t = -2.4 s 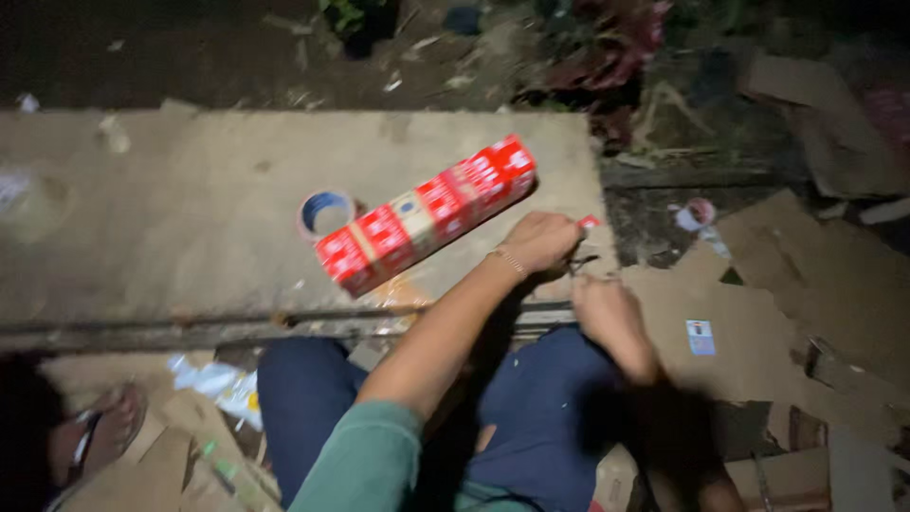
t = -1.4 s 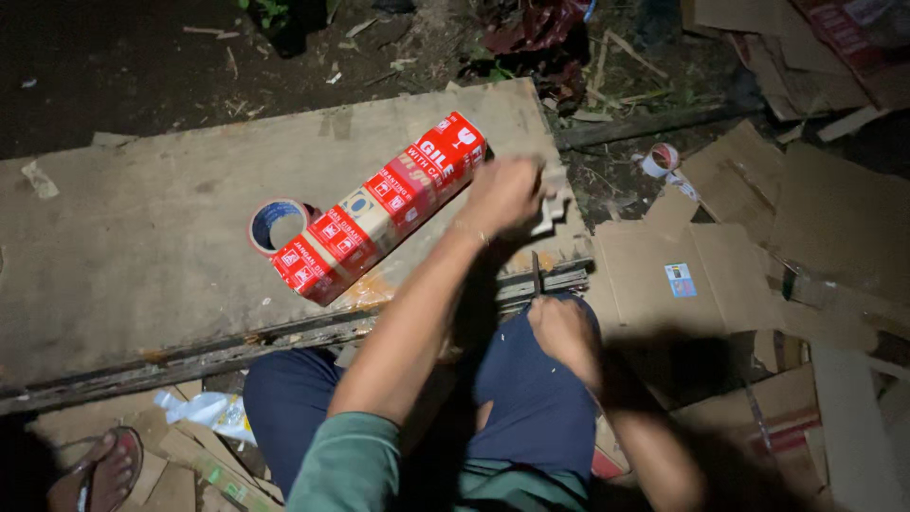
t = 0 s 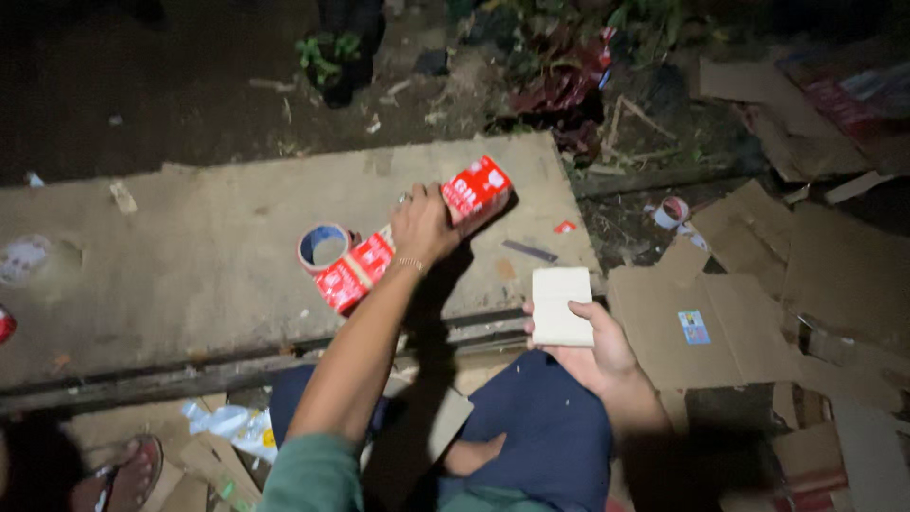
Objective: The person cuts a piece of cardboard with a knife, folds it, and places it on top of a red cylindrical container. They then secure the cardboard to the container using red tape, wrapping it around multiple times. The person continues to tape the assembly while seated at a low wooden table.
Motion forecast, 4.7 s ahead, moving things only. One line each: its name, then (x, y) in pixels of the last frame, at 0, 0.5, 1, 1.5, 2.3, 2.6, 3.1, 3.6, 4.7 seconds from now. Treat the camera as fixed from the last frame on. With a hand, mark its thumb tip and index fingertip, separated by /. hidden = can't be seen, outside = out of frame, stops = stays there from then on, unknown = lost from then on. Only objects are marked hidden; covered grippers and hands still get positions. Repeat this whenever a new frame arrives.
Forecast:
long package wrapped in red fragile tape: (414, 235) (520, 209) (431, 213) (450, 222) (456, 243) (452, 345) (456, 274) (448, 283) (373, 279)
small cardboard piece with red-striped edge: (562, 306) (621, 202) (515, 221) (481, 204) (464, 278) (453, 309) (569, 222) (555, 288) (474, 441)
knife with dark blade: (530, 252) hidden hidden hidden hidden hidden hidden hidden (512, 367)
left hand: (464, 224)/(437, 192) (512, 245)/(468, 218) (469, 250)/(393, 183) (503, 254)/(460, 161) (485, 326)/(443, 255) (476, 360)/(422, 282) (462, 309)/(393, 218) (456, 337)/(397, 256) (473, 428)/(473, 418)
right hand: (574, 301)/(539, 287) (545, 259)/(608, 180) (487, 276)/(512, 204) (476, 256)/(472, 183) (495, 324)/(482, 277) (469, 352)/(461, 305) (582, 259)/(577, 251) (568, 319)/(574, 304) (514, 403)/(523, 365)

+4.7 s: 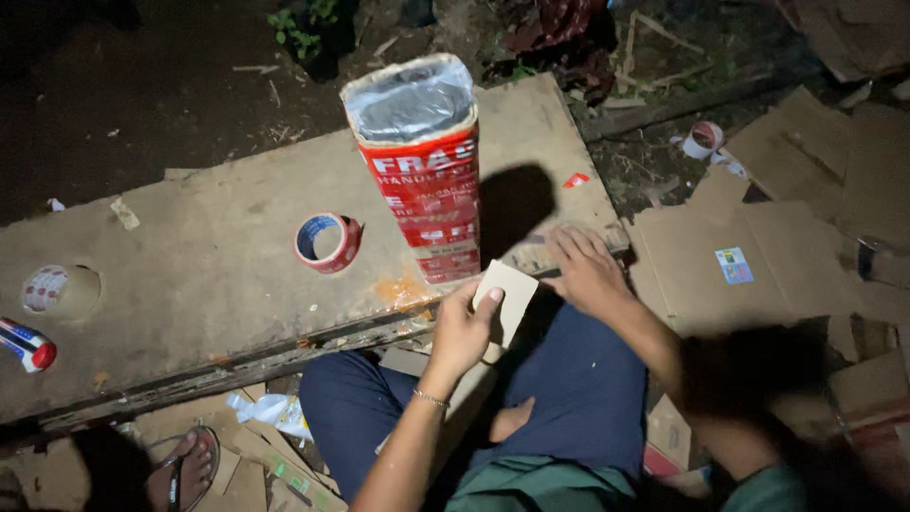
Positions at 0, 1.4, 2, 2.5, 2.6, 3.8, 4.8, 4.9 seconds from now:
small cardboard piece with red-striped edge: (503, 303) (549, 212) (540, 210) stops
knife with dark blade: (537, 239) (594, 240) (558, 191) (547, 179) (547, 178) (552, 184) (546, 235) (543, 239)
left hand: (500, 288)/(499, 281) (539, 221)/(549, 202) (537, 210)/(538, 204) (535, 207)/(537, 203) (535, 207)/(537, 203) (532, 196)/(534, 191) stops
right hand: (545, 277)/(549, 235) (589, 271)/(601, 285) (552, 225)/(563, 232) (548, 211)/(558, 216) (548, 210)/(558, 217) (547, 221)/(553, 230) (539, 266)/(549, 272) (536, 263)/(540, 273)

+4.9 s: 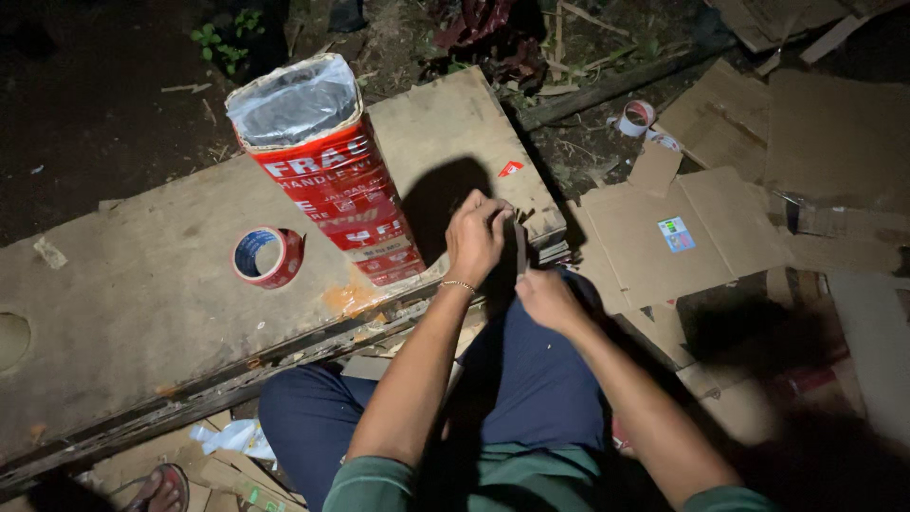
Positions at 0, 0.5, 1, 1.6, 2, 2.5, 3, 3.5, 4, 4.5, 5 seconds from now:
small cardboard piece with red-striped edge: (510, 218) (506, 220) (497, 218) (505, 226) (482, 236) (482, 258) (473, 298) (475, 235) (484, 227) (486, 221) (492, 222)
knife with dark blade: (520, 249) (522, 202) (510, 199) (517, 254) (516, 256) (541, 188) (511, 177) (550, 171) (504, 190) (499, 202) (496, 211)
left hand: (505, 213)/(507, 210) (501, 213)/(504, 212) (504, 222)/(500, 219) (503, 219)/(500, 219) (467, 246)/(471, 217) (467, 251)/(463, 235) (462, 301)/(457, 288) (462, 236)/(460, 219) (481, 227)/(480, 222) (480, 232)/(485, 217) (489, 226)/(486, 218)
right hand: (516, 274)/(521, 282) (515, 240)/(521, 244) (512, 233)/(519, 241) (525, 290)/(530, 297) (517, 288)/(524, 295) (527, 198)/(526, 219) (494, 179)/(494, 204) (531, 194)/(538, 206) (500, 231)/(506, 236) (499, 241)/(509, 247) (504, 244)/(511, 250)

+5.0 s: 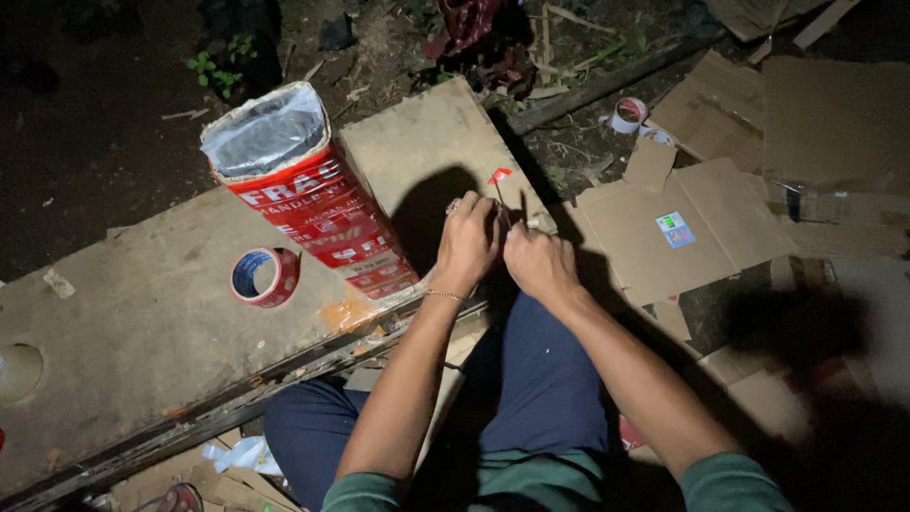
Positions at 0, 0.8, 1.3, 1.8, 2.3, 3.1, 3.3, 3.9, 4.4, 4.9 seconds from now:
small cardboard piece with red-striped edge: (499, 213) (499, 224) (508, 225) (505, 229) (504, 229) (501, 232) (506, 235) (509, 239) (504, 246) (513, 252)
knife with dark blade: (502, 203) (514, 236) (511, 207) (515, 244) (504, 201) (523, 244) (521, 216) (517, 228) (529, 282) (526, 228)
left hand: (496, 217)/(493, 210) (498, 213)/(496, 213) (507, 225)/(505, 221) (500, 222)/(499, 218) (503, 230)/(503, 226) (499, 240)/(491, 217) (504, 237)/(496, 230) (506, 244)/(500, 235) (507, 250)/(502, 237) (510, 260)/(500, 251)
right hand: (512, 236)/(520, 242) (516, 268)/(524, 276) (521, 243)/(529, 250) (518, 273)/(528, 282) (516, 238)/(523, 245) (516, 266)/(520, 279) (517, 247)/(520, 252) (519, 264)/(522, 267) (537, 289)/(562, 293) (518, 263)/(522, 269)

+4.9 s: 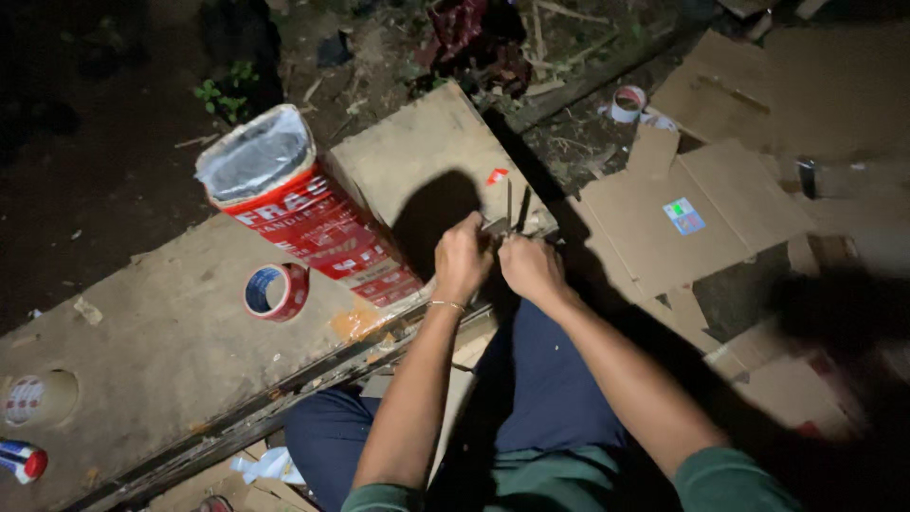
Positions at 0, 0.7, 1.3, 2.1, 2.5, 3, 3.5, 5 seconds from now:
long package wrapped in red fragile tape: (309, 215) (309, 215) (309, 215) (309, 215) (282, 203) (298, 328) (288, 317) (269, 264)
small cardboard piece with red-striped edge: (493, 229) (497, 227) (483, 244) (438, 224) (357, 134) (308, 281) (331, 297) (261, 214)
knife with dark blade: (509, 205) (512, 238) (526, 238) hidden hidden hidden (253, 236) hidden
left hand: (491, 239)/(479, 229) (487, 241)/(483, 230) (480, 242)/(465, 232) (311, 223)/(203, 217) (318, 219)/(169, 148) (369, 340)/(148, 303) (363, 369)/(200, 277) (288, 289)/(119, 234)
right hand: (502, 242)/(509, 249) (511, 270)/(519, 278) (523, 268)/(532, 281) (448, 212)/(449, 184) (342, 142)/(337, 76) (317, 318)/(279, 318) (333, 346)/(298, 314) (262, 264)/(214, 195)

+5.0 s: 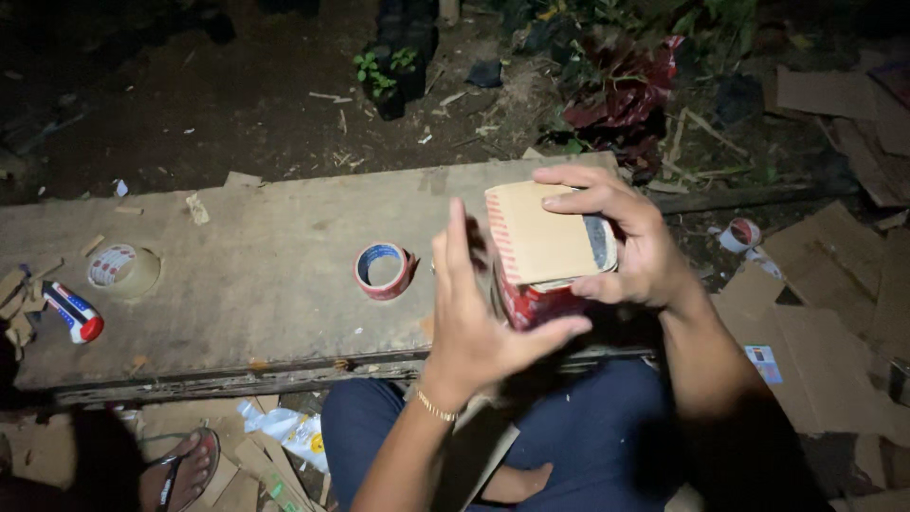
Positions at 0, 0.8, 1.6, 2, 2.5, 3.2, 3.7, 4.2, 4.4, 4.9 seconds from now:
long package wrapped in red fragile tape: (543, 284) (539, 280) (539, 281) (535, 267) stops
small cardboard piece with red-striped edge: (546, 232) (557, 230) (555, 220) (553, 213) stops
roll of red fragile tape with blue core: (384, 270) (384, 270) (384, 270) (386, 276) (389, 283) (519, 444) (756, 341) (728, 148) (707, 147) (693, 171)
left hand: (582, 325)/(453, 204) (564, 311)/(495, 172) (563, 313)/(482, 172) (404, 224)/(393, 190) (399, 298)/(379, 259) (479, 417)/(483, 414) (467, 339)/(483, 336) (450, 188)/(467, 187) stops
right hand: (570, 290)/(546, 204) (592, 283)/(553, 213) (563, 299)/(552, 195) (749, 294)/(730, 169) (546, 440)/(564, 390) (539, 494)/(541, 453) (720, 395)/(708, 308) (607, 95)/(658, 77) (616, 103)/(652, 92) (616, 123)/(649, 107)

